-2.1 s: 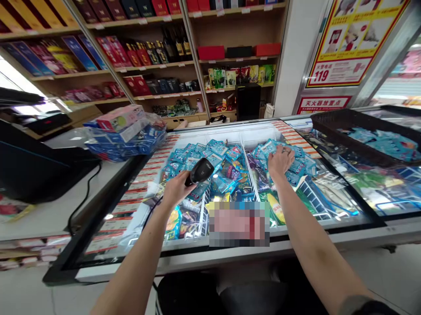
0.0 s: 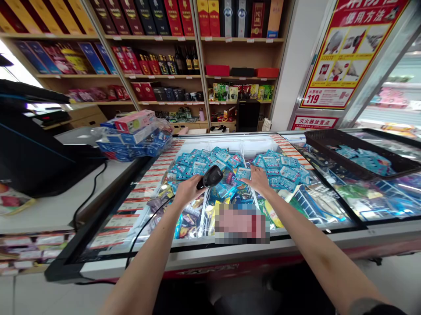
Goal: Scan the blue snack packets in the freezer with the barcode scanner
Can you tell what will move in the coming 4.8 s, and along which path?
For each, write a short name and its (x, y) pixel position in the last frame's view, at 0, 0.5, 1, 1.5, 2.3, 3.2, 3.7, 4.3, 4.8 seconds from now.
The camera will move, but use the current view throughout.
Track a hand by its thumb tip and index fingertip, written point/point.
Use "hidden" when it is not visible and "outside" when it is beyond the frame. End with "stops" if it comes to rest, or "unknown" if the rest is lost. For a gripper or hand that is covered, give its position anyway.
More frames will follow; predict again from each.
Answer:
black barcode scanner: (212, 177) (224, 170) (231, 172) (230, 172) (231, 171) (229, 172) (221, 169) (219, 171) (213, 167)
blue snack packet: (243, 174) (245, 167) (247, 164) (250, 163) (250, 164) (251, 163) (272, 160) (271, 160) hidden
left hand: (205, 187)/(204, 180) (217, 179)/(217, 172) (222, 180)/(223, 173) (222, 180)/(223, 173) (223, 180)/(223, 173) (221, 180)/(222, 173) (215, 178)/(214, 171) (213, 179)/(212, 172) (207, 176)/(206, 169)
right hand: (240, 179)/(249, 168) (250, 173)/(252, 165) (254, 169)/(255, 160) (255, 169)/(257, 162) (255, 169)/(257, 162) (256, 169)/(258, 161) (277, 165)/(280, 159) (265, 168)/(267, 163) (248, 170)/(249, 162)

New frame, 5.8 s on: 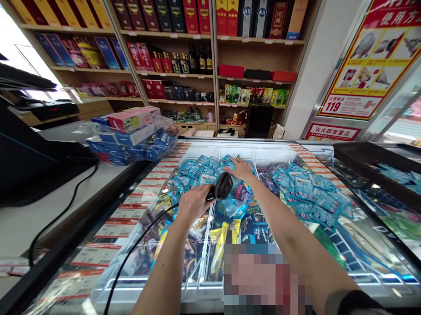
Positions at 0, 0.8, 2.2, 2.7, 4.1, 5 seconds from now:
black barcode scanner: (222, 186) (225, 186) (244, 194) (245, 196) (239, 188) (232, 183)
blue snack packet: (229, 164) (244, 178) (281, 182) (274, 184) (310, 180) (312, 184)
left hand: (213, 198)/(214, 188) (215, 198)/(215, 189) (232, 204)/(233, 193) (233, 207)/(235, 195) (230, 200)/(230, 189) (224, 195)/(223, 185)
right hand: (226, 168)/(232, 159) (241, 185)/(248, 173) (285, 184)/(286, 180) (280, 185)/(280, 180) (310, 184)/(316, 176) (261, 215)/(256, 205)

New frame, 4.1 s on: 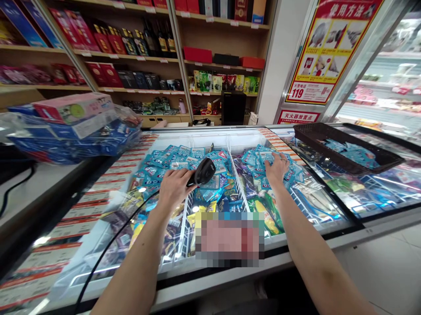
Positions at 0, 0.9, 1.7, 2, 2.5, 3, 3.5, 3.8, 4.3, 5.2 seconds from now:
blue snack packet: (212, 181) (212, 181) (231, 174) (231, 172) (234, 165) (237, 162) (236, 162) (236, 163) (236, 163) (272, 156)
right hand: (268, 161)/(273, 153) (225, 192)/(222, 185) (229, 179)/(240, 169) (232, 177)/(241, 166) (239, 171)/(242, 162) (246, 166)/(245, 159) (246, 166)/(244, 159) (245, 166)/(244, 159) (245, 166)/(244, 159) (278, 157)/(284, 152)

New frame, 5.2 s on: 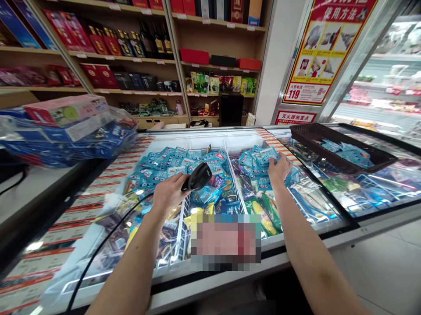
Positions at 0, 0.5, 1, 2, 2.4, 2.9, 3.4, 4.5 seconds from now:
black barcode scanner: (200, 177) (198, 176) (199, 176) (203, 180) (207, 182) (209, 182) stops
blue snack packet: hidden hidden (224, 169) (231, 165) (232, 165) (230, 165) (230, 167) (231, 169)
left hand: (190, 186)/(190, 178) (189, 186)/(188, 178) (190, 186)/(189, 179) (191, 189)/(193, 180) (194, 191)/(197, 182) (197, 191)/(200, 182) (198, 191)/(202, 180) (201, 192)/(203, 184)
right hand: (274, 158)/(280, 153) (230, 173)/(227, 163) (226, 177)/(225, 177) (240, 168)/(238, 161) stops

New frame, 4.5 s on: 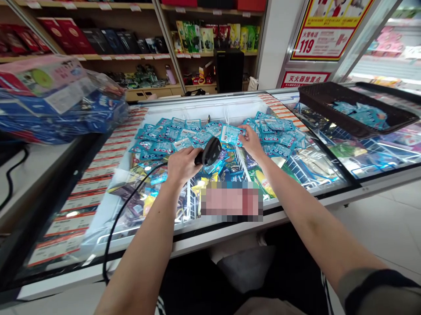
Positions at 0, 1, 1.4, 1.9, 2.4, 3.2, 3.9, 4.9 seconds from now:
black barcode scanner: (211, 151) (211, 153) (209, 150) (200, 146) (199, 146) (199, 147) (203, 151) (207, 155)
blue snack packet: (231, 136) (229, 135) (247, 120) (264, 122) stops
blue snack packet: hidden hidden hidden hidden hidden (218, 134) (222, 135) (229, 133)
left hand: (201, 160)/(203, 152) (201, 162)/(202, 154) (198, 159)/(199, 152) (193, 156)/(190, 149) (191, 156)/(190, 149) (189, 157)/(190, 149) (193, 160)/(195, 153) (196, 161)/(199, 154)
right hand: (238, 133)/(238, 128) (239, 134)/(238, 128) (257, 124)/(260, 116) (267, 123)/(276, 115) (240, 132)/(240, 124) (227, 138)/(223, 137) (223, 144)/(228, 128) (239, 136)/(241, 134)

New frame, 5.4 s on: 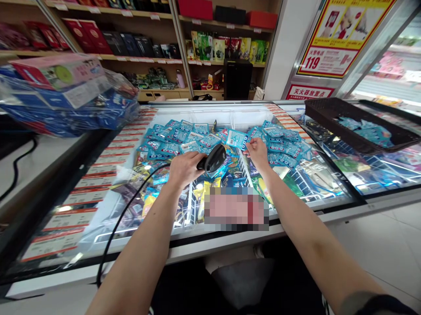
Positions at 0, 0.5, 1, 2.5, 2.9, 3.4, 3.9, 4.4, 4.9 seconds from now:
black barcode scanner: (214, 158) (215, 158) (214, 157) (202, 146) (200, 145) (198, 144) (202, 146) (205, 147) (207, 148)
blue snack packet: (237, 140) (238, 140) (242, 137) (254, 135) stops
blue snack packet: hidden hidden hidden hidden (213, 152) (218, 152) (220, 152) (226, 151) (233, 147)
left hand: (204, 165)/(206, 158) (204, 165)/(207, 158) (204, 165)/(206, 157) (198, 156)/(195, 148) (197, 155)/(192, 145) (196, 154)/(192, 147) (197, 157)/(194, 148) (199, 158)/(197, 150) (200, 159)/(199, 151)
right hand: (247, 143)/(248, 141) (247, 143)/(248, 141) (252, 140)/(257, 135) (252, 145)/(254, 139) (223, 162)/(218, 152) (227, 156)/(227, 153) (227, 155)/(230, 151) (236, 150)/(238, 148) (234, 151)/(244, 143)

